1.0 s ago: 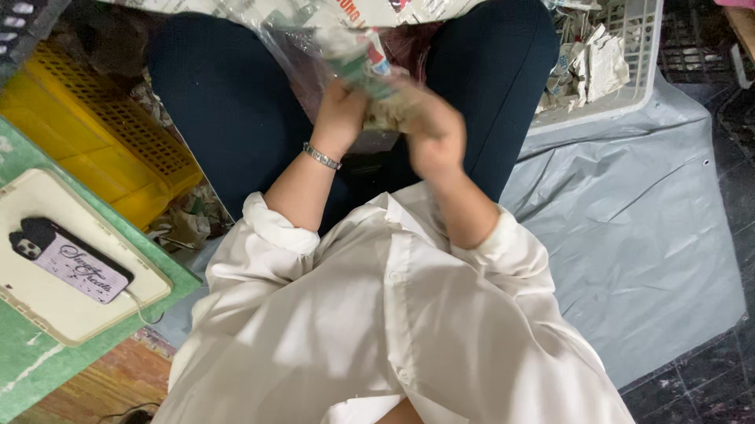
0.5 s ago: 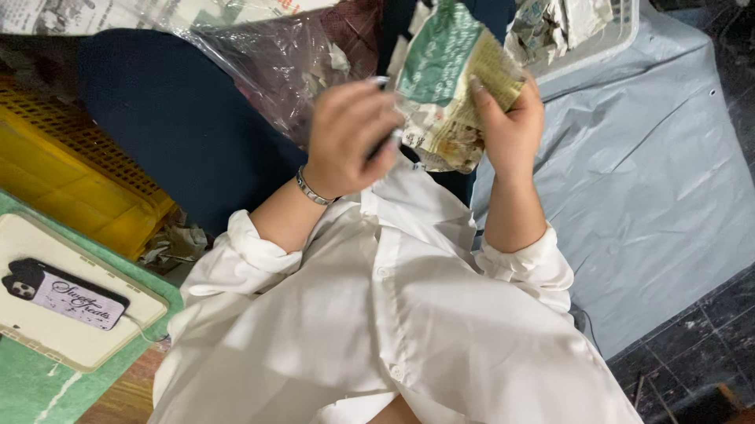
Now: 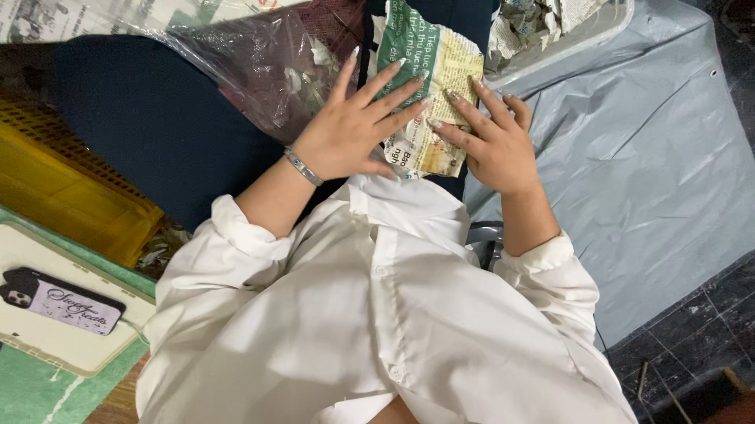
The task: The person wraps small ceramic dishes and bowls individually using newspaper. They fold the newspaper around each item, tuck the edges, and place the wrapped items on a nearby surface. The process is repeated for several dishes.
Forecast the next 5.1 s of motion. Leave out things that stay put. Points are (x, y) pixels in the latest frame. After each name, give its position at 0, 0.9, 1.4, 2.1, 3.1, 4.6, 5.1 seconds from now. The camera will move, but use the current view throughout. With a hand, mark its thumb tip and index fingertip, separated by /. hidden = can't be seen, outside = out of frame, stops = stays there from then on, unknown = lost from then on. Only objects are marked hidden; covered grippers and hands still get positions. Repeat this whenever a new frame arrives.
torn newspaper piece with green and yellow print: (426, 94) (429, 98) (428, 97) (436, 91) (428, 80) (429, 72) (421, 47)
left hand: (392, 174)/(424, 102) (396, 84)/(387, 93) (391, 75)/(378, 63) (430, 144)/(446, 103) (410, 88)/(385, 98) (418, 89)/(391, 90) (382, 63)/(380, 48)
right hand: (464, 133)/(438, 123) (473, 93)/(483, 112) (461, 116)/(466, 115) (456, 162)/(466, 140) (433, 105)/(466, 92) (438, 94)/(461, 92) (438, 71)/(458, 38)

